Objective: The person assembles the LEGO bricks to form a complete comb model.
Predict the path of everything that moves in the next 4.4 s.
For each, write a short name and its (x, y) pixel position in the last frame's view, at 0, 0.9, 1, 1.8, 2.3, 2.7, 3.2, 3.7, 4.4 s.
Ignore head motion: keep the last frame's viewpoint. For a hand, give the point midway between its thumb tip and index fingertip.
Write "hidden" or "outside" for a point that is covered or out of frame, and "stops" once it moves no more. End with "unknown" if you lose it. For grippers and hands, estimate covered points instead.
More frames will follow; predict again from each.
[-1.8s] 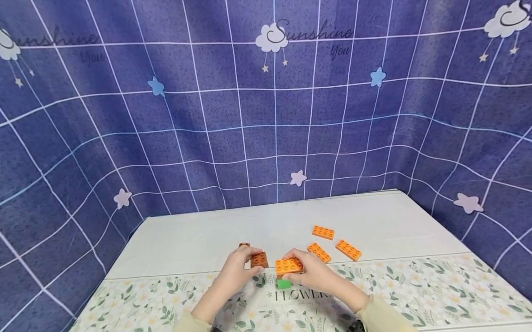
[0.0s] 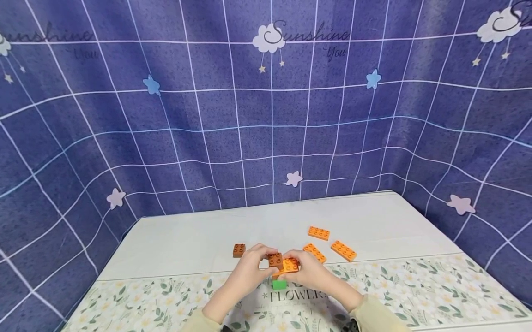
right hand: (272, 270) (273, 270) (273, 270) (272, 271) (273, 270) (272, 271) (278, 270) (290, 266) (304, 254)

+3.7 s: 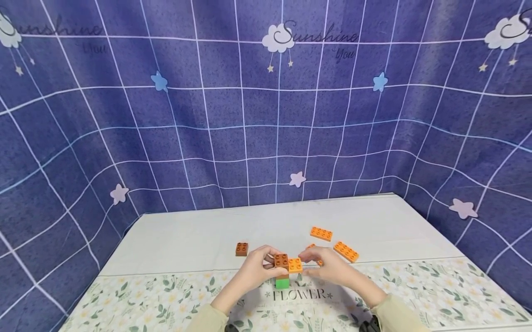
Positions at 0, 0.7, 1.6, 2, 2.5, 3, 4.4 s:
right hand: (294, 265) (307, 254) (308, 245) (309, 249) (310, 256) (310, 257) (305, 256)

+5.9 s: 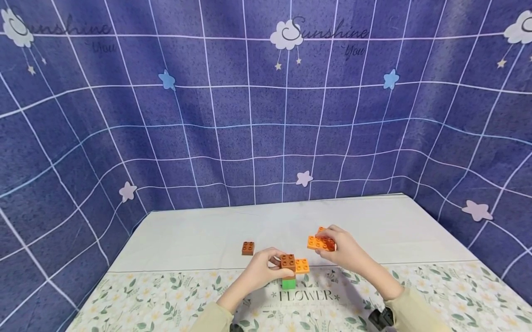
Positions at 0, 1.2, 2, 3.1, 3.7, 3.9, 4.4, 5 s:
orange rectangular plate: (321, 243) (309, 247) (298, 253) (295, 258) stops
right hand: (311, 244) (298, 246) (287, 253) (285, 259) stops

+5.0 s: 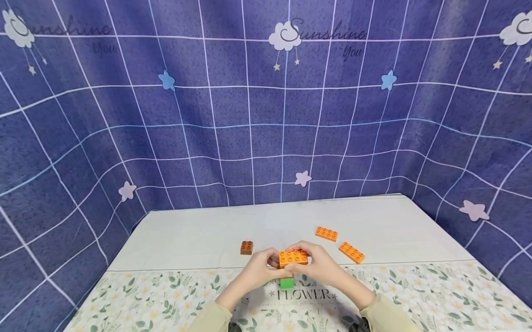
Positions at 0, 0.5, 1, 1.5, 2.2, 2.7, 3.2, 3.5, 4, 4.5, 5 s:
left hand: (282, 268) (282, 268) (285, 266) (280, 264) (269, 254) (263, 250) (259, 250) (258, 251) (256, 254) (257, 258) (256, 261)

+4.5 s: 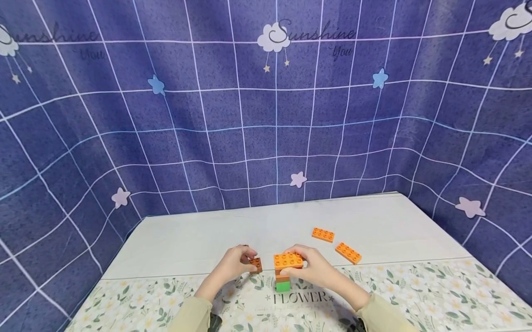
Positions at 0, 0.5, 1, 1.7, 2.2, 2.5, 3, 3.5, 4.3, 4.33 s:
brown square brick: (255, 265) (254, 264) (255, 264) (257, 259) (260, 257) (261, 257) (262, 257) (264, 253) (265, 246) (265, 246)
left hand: (252, 262) (251, 265) (251, 267) (254, 260) (255, 257) (256, 258) (257, 255) (260, 252) (261, 246) (261, 246)

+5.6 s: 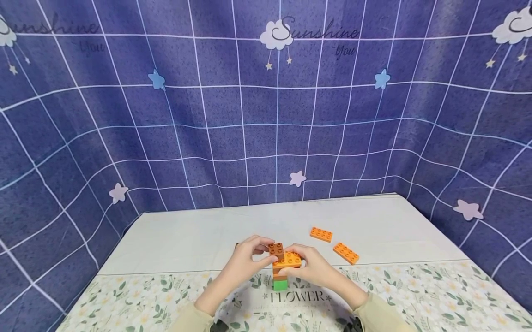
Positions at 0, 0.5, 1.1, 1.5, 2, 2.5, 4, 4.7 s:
right hand: (273, 263) (273, 262) (273, 263) (273, 264) (273, 264) (273, 264) (283, 264) (300, 255)

